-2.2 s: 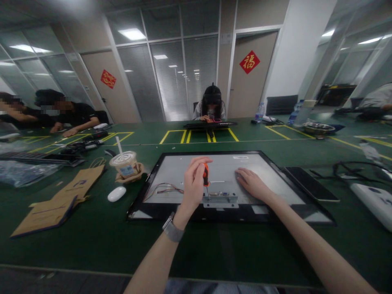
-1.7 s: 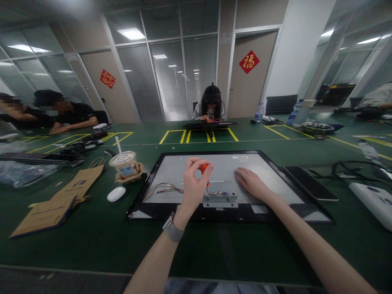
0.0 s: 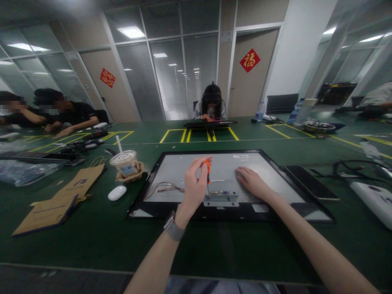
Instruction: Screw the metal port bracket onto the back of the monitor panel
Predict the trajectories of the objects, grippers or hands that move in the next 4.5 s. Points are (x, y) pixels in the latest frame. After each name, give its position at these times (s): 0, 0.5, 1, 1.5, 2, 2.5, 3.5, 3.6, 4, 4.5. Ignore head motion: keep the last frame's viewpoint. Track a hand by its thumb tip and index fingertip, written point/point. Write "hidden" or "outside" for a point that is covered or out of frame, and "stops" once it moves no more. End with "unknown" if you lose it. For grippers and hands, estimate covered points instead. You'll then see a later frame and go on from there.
orange and black screwdriver: (208, 174) (208, 173) (206, 173) (207, 174) (208, 173) (210, 174) (209, 173) (210, 173) (213, 174) (222, 179)
left hand: (205, 164)/(213, 159) (209, 165)/(214, 159) (212, 166)/(213, 162) (213, 167)/(215, 162) (213, 167)/(215, 161) (215, 168)/(216, 165) (215, 167)/(217, 161) (211, 165)/(216, 158) (218, 173)/(218, 159) (224, 174)/(217, 163)

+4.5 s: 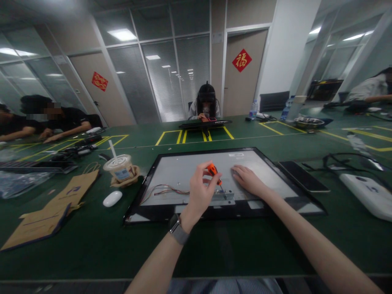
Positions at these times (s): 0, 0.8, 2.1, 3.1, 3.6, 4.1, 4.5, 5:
left hand: (219, 174)/(211, 163) (229, 178)/(227, 172) (222, 173)/(225, 166) (216, 172)/(223, 162) (216, 173)/(223, 165) (214, 172)/(221, 164) (211, 170)/(218, 163) (216, 174)/(224, 165)

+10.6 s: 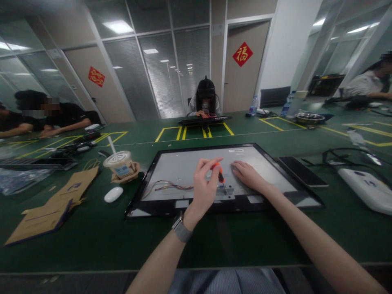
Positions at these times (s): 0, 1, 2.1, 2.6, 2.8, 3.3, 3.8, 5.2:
left hand: (218, 165)/(223, 160) (218, 166)/(222, 159) (219, 166)/(223, 161) (219, 166)/(223, 160) (217, 166)/(223, 158) (219, 167)/(224, 159) (221, 167)/(226, 160) (226, 170)/(228, 163)

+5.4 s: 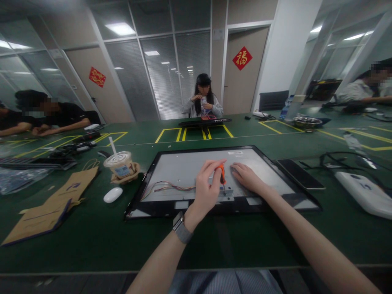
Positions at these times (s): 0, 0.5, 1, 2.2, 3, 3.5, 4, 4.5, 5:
left hand: (220, 169)/(227, 162) (224, 170)/(226, 165) (224, 170)/(227, 165) (218, 167)/(221, 165) (217, 166)/(221, 162) (217, 165)/(220, 159) (212, 163)/(215, 158) (212, 163)/(218, 160) (219, 168)/(223, 162)

